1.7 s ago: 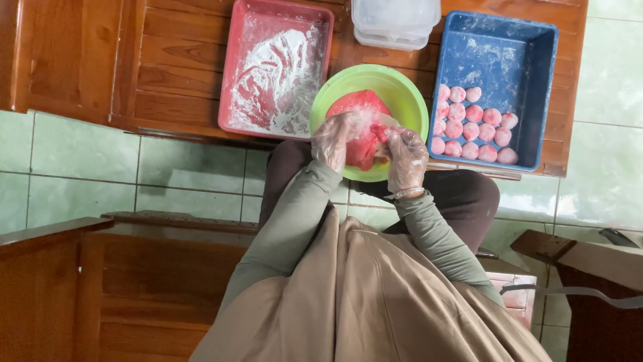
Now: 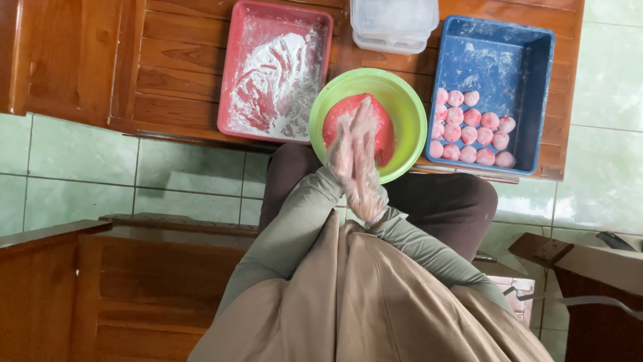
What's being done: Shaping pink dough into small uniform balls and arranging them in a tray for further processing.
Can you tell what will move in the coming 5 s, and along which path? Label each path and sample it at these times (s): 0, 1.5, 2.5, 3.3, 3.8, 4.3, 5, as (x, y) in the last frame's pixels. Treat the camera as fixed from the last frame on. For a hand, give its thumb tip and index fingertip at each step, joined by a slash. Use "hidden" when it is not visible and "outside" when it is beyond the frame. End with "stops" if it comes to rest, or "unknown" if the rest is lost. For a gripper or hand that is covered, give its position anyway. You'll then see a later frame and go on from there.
left hand: (358, 122)/(371, 101) (368, 130)/(391, 113) (357, 137)/(378, 127) (350, 123)/(379, 104) (366, 136)/(383, 121) (364, 152)/(364, 141) (365, 131)/(374, 110)
right hand: (341, 173)/(361, 136) (369, 161)/(374, 117) (369, 138)/(384, 104) (362, 148)/(373, 114) (371, 132)/(387, 102) (366, 150)/(380, 106) (373, 134)/(390, 98)

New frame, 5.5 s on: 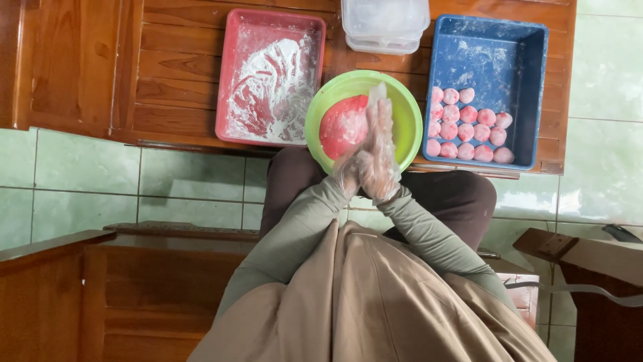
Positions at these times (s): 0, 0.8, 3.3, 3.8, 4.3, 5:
left hand: (371, 149)/(370, 133) (345, 170)/(345, 135) (383, 144)/(377, 104) (368, 138)/(374, 108) (350, 130)/(389, 121) (361, 144)/(379, 113)
right hand: (360, 153)/(371, 107) (346, 148)/(364, 100) (373, 154)/(364, 122) (407, 144)/(396, 108) (343, 149)/(365, 104) (383, 130)/(390, 104)

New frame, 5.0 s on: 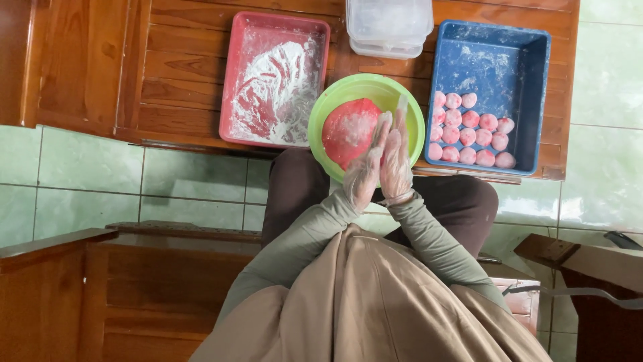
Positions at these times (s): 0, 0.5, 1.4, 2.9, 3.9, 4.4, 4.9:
small pink dough ball: hidden (369, 159) hidden (286, 124) (290, 108) (293, 117) (288, 124)
left hand: (364, 148)/(382, 117) (364, 133)/(355, 106) (390, 154)/(391, 140) (287, 131)/(274, 112) (295, 105)/(295, 94) (294, 122)/(293, 109) (296, 124)/(294, 113)
right hand: (387, 134)/(393, 109) (358, 161)/(362, 140) (429, 134)/(384, 121) (356, 156)/(363, 143) (357, 154)/(361, 145) (357, 154)/(359, 146) (362, 150)/(363, 142)

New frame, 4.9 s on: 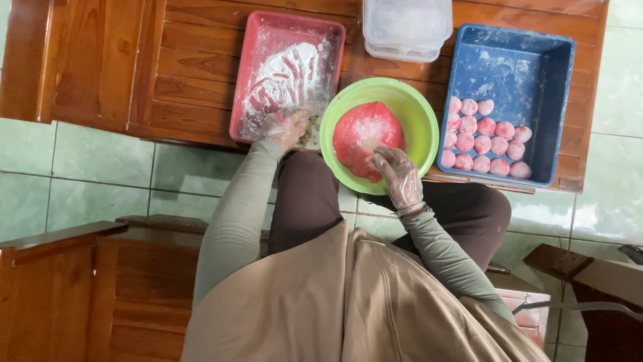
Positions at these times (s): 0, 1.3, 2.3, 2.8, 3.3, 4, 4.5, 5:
small pink dough ball: (299, 125) hidden (396, 161) (388, 158) (462, 123) (497, 112) stops
left hand: (308, 125)/(305, 114) (302, 97)/(298, 95) (400, 146)/(407, 133) (391, 143)/(390, 139) (400, 144)/(405, 135) (412, 150)/(413, 142) (416, 152)/(419, 142) (410, 147)/(411, 136)
right hand: (375, 156)/(376, 148) (391, 149)/(392, 142) (395, 149)/(397, 143) (395, 153)/(406, 144) (452, 119)/(461, 115) (490, 110)/(502, 99) (494, 109)/(502, 107) (492, 107)/(501, 99)

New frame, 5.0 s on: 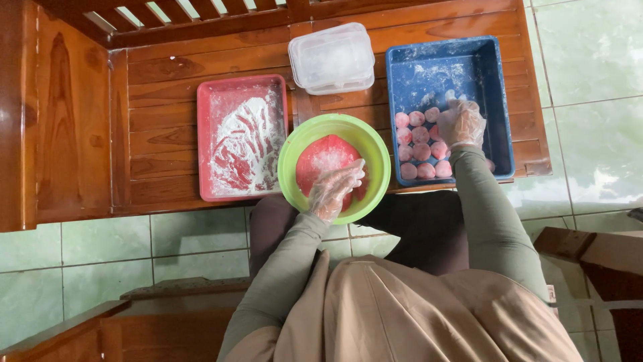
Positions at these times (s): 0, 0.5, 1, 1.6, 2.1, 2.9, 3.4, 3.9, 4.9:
small pink dough piece: hidden hidden hidden hidden (348, 178) (343, 171) (332, 166) (332, 165) (331, 161)
left hand: (358, 174)/(358, 163) (303, 155)/(299, 144) (329, 157)/(324, 148) (327, 184)/(336, 166) (345, 193)/(341, 168) (349, 171)/(344, 169) (338, 166)/(329, 168) (335, 159)/(333, 170) (343, 168)/(327, 139)
right hand: (440, 113)/(448, 103) (343, 163)/(354, 148) (337, 174)/(342, 167) (341, 178)/(335, 184) (348, 174)/(347, 170) (343, 172)/(348, 149) (333, 184)/(341, 174) (344, 173)/(343, 175) (355, 165)/(360, 153)

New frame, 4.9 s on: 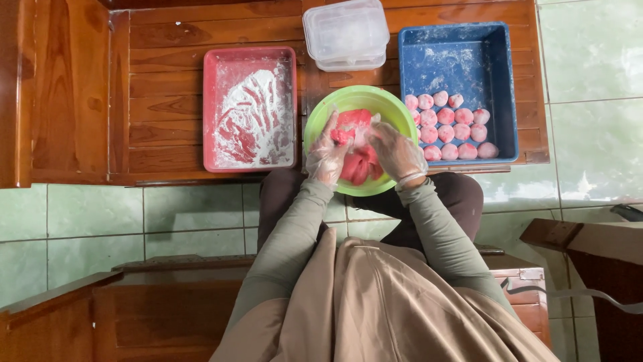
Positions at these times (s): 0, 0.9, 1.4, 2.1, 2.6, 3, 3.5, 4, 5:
small pink dough piece: (343, 135) (361, 150) (368, 143) (367, 148) (376, 137) (367, 154) (364, 144) stops
left hand: (354, 143)/(340, 113) (363, 146)/(352, 115) (361, 143)/(345, 111) (369, 152)/(357, 113) (370, 159)/(359, 111) (371, 137)/(343, 113) (368, 142)/(351, 106) (346, 130)/(323, 109) (371, 148)/(350, 109)
right hand: (368, 140)/(373, 128) (372, 145)/(375, 142) (378, 138)/(383, 135) (360, 153)/(367, 141) (389, 128)/(392, 128) (360, 154)/(364, 139) (365, 145)/(377, 142) (379, 144)/(386, 145) (363, 146)/(374, 135)

